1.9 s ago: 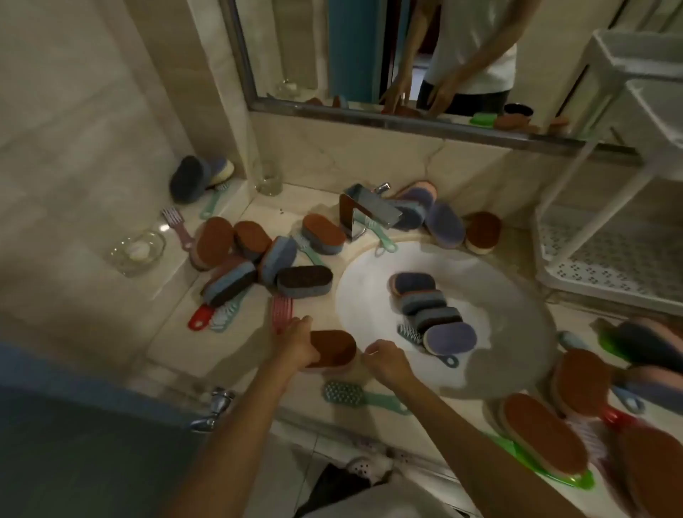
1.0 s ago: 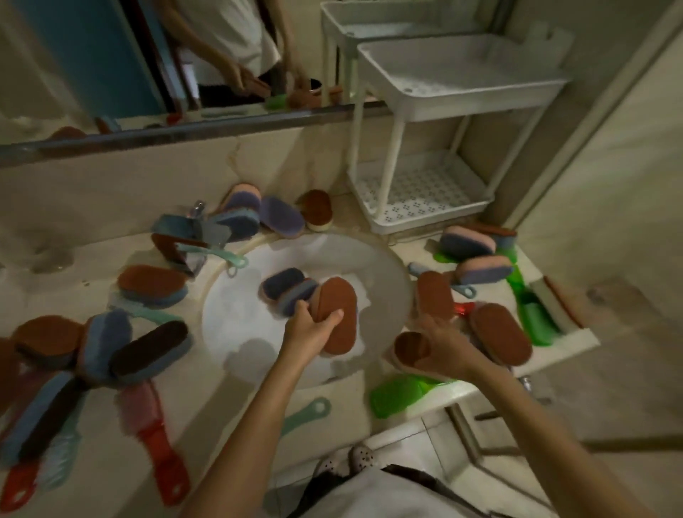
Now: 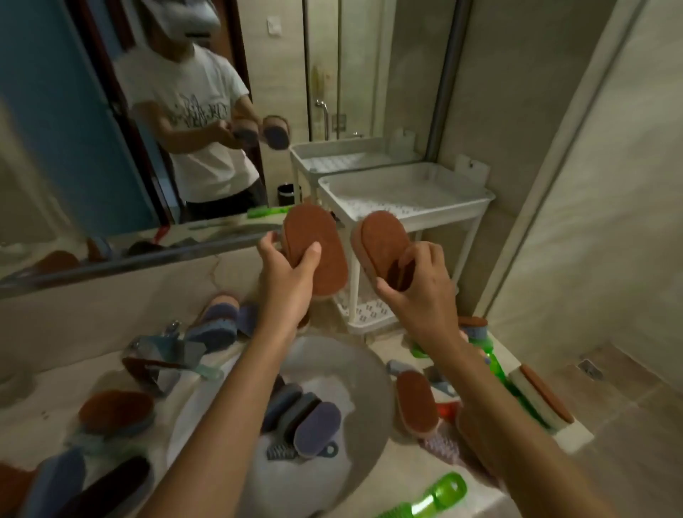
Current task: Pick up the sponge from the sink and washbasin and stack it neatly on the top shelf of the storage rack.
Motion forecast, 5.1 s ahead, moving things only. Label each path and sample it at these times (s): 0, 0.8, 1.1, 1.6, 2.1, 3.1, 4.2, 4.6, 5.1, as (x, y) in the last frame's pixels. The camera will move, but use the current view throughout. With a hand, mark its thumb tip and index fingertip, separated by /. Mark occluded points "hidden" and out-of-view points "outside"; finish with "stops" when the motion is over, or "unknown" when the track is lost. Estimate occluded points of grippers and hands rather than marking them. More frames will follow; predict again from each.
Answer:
brown-topped pink oval sponge: (315, 250) (372, 198) (369, 197) (357, 189) (354, 191) (353, 192) (357, 198) stops
brown-topped pink oval sponge: (383, 248) (409, 170) (404, 181) (402, 185) (386, 181) (379, 189) (383, 193) stops
brown-topped pink oval sponge: (416, 403) (416, 403) (416, 403) (416, 403) (416, 403) (416, 403) (416, 403) (416, 396) (423, 379)
brown-topped pink oval sponge: (473, 438) (473, 438) (473, 438) (473, 438) (473, 438) (473, 438) (473, 438) (473, 438) (492, 437)
left hand: (313, 238)/(272, 222) (369, 190)/(351, 164) (383, 215)/(372, 208) (368, 198)/(362, 187) (363, 203)/(354, 182) (364, 203)/(354, 185) (400, 404)/(405, 409) (418, 401)/(396, 395) (427, 385)/(418, 380)
right hand: (377, 279)/(401, 263) (403, 186)/(418, 173) (393, 185)/(406, 179) (391, 191)/(406, 184) (379, 188)/(389, 177) (391, 189)/(370, 181) (446, 385)/(442, 377) (442, 398)/(423, 382) (469, 431)/(483, 395)

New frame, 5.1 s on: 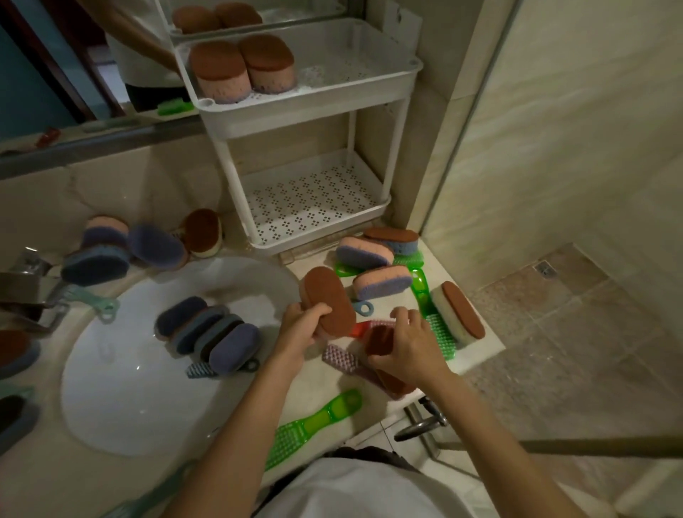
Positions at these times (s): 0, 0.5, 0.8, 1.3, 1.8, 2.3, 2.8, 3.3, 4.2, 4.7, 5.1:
brown-topped pink oval sponge: (328, 301) (332, 291) (325, 208) outside (227, 9) (232, 10) outside (345, 27) (339, 40) (350, 45) (350, 45)
brown-topped pink oval sponge: (386, 358) (389, 335) (384, 216) outside (302, 28) (299, 45) (308, 46) stops
pink and purple sponge with brown top: (382, 282) (382, 282) (382, 282) (382, 282) (382, 282) (382, 282) (382, 282) (382, 282) (382, 282) (382, 282) (368, 282)
left hand: (328, 308)/(322, 302) (331, 297)/(323, 292) (320, 214)/(310, 205) outside outside/(218, 5) (225, 3)/(228, 4) outside/(299, 1) (327, 64)/(318, 30) (329, 61)/(317, 27) outside (318, 232)/(326, 232)
right hand: (365, 353)/(389, 315) (368, 354)/(404, 317) (367, 245)/(404, 201) (322, 28)/outside (285, 25)/(325, 19) (295, 37)/(294, 37) (284, 3)/outside (327, 11)/(332, 3) (334, 62)/(332, 24) (340, 74)/(334, 22) (361, 271)/(371, 242)

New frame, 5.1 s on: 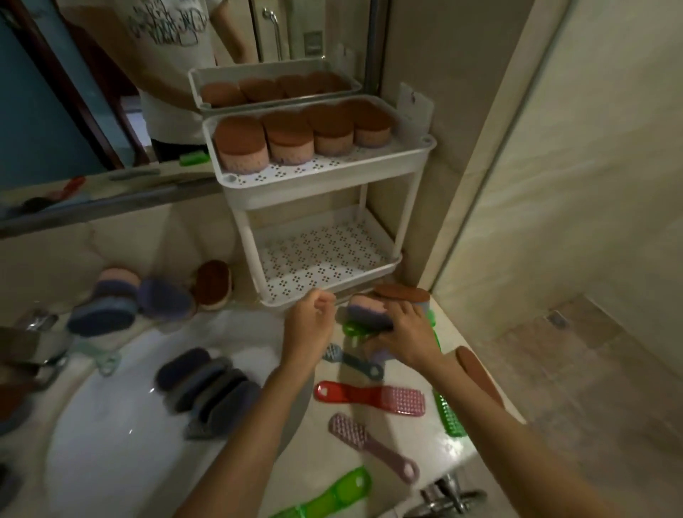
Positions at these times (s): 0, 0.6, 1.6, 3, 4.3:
pink and purple sponge with brown top: (379, 346) (356, 345) (318, 275) (305, 158) (279, 168)
pink and purple sponge with brown top: (369, 311) (369, 311) (378, 254) (356, 146) (367, 144)
brown-topped yellow oval sponge: (479, 377) (479, 377) (479, 377) (479, 377) (503, 404)
left hand: (330, 298)/(339, 299) (341, 324)/(342, 334) (293, 269)/(292, 249) (291, 158)/(283, 141) (367, 340)/(374, 331)
right hand: (372, 335)/(382, 304) (358, 362)/(363, 338) (384, 281)/(400, 259) (360, 145)/(350, 143) (444, 357)/(467, 337)

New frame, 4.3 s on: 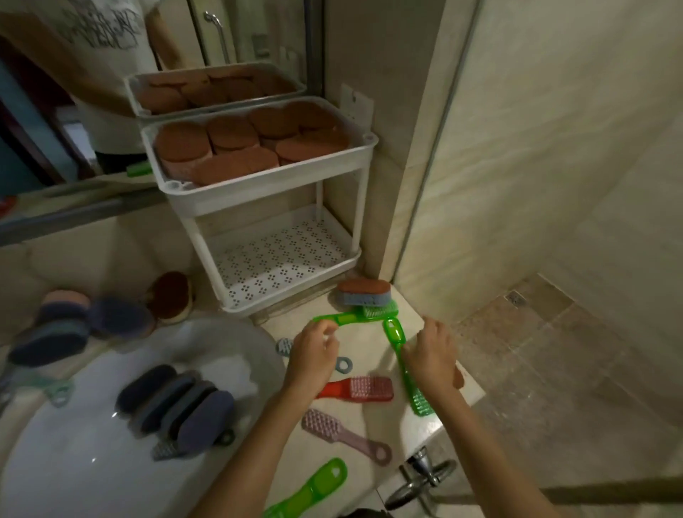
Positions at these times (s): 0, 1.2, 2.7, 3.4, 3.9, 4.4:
brown-topped yellow oval sponge: (456, 376) (281, 335) (31, 82) (63, 84) (71, 87) (113, 30)
brown-topped blue oval sponge: (363, 292) (352, 287) (174, 85) (159, 114) (153, 113) (134, 117)
left hand: (329, 334)/(336, 325) (275, 332)/(269, 333) (49, 89)/(78, 93) (63, 86)/(127, 122) (66, 90)/(122, 120) (143, 44)/(157, 60)
right hand: (405, 341)/(425, 321) (358, 297)/(370, 279) (167, 107)/(209, 93) (173, 145)/(169, 105) (171, 143)/(172, 106) (137, 101)/(157, 53)

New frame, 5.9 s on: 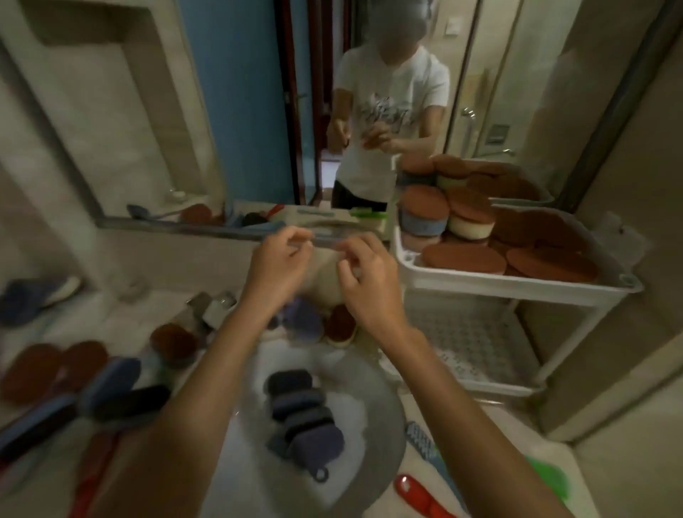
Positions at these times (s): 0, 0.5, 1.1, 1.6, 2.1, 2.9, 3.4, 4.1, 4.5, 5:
blue sponge with brown top and dark base: (37, 425) (37, 425) (52, 413) (58, 423) (27, 400) (207, 262) (441, 172) (459, 172) (463, 171) (555, 153)
worn brown-topped gray sponge: (130, 405) (130, 405) (128, 410) (132, 432) (127, 423) (260, 277) (506, 196) (511, 193) (513, 200) (520, 212)
left hand: (306, 238)/(312, 231) (97, 428)/(108, 433) (59, 426)/(37, 409) (61, 439)/(52, 403) (45, 418)/(2, 396) (210, 259)/(208, 258) (445, 153)/(423, 170) (460, 156)/(460, 171) (464, 157)/(469, 169) (534, 154)/(540, 161)
right hand: (342, 255)/(333, 253) (147, 424)/(149, 391) (132, 430)/(146, 393) (134, 417)/(166, 405) (96, 453)/(134, 406) (242, 298)/(273, 275) (499, 195)/(525, 187) (506, 193)/(500, 184) (503, 202)/(496, 206) (544, 180)/(569, 153)

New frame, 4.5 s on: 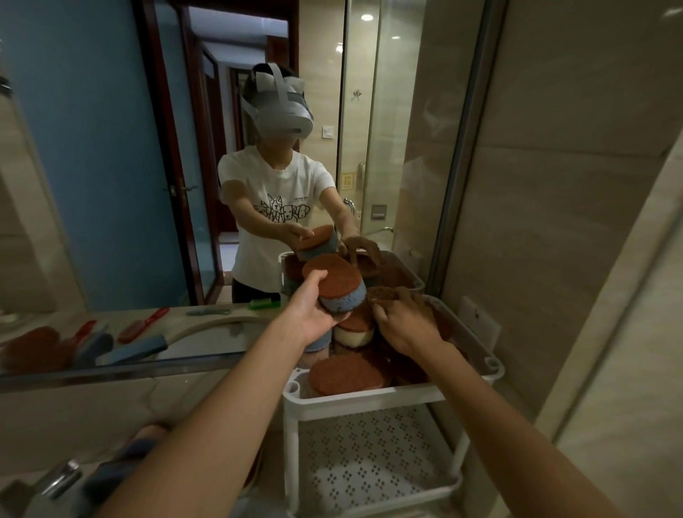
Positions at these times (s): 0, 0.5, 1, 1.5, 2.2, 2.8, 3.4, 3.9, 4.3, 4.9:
blue sponge with brown top and dark base: (334, 282) (405, 263) (422, 298) (419, 298) (424, 310) stops
worn brown-topped gray sponge: (384, 300) (392, 313) (392, 313) (392, 313) (392, 313) (392, 313) (392, 313) (392, 313) (392, 313) hidden
brown-topped pink oval sponge: outside outside outside outside outside outside outside outside outside (256, 334)
blue sponge with brown top and dark base: outside outside outside outside outside outside outside outside (34, 468) (350, 334)
left hand: (332, 270)/(340, 277) (388, 265)/(396, 267) (392, 315)/(385, 293) (392, 311)/(386, 293) outside/(108, 516) outside outside outside outside (249, 332)/(253, 326)
right hand: (376, 306)/(372, 306) (402, 286)/(415, 261) (416, 310)/(414, 285) (416, 320)/(414, 292) outside outside outside outside outside/(35, 463) (361, 353)/(357, 295)

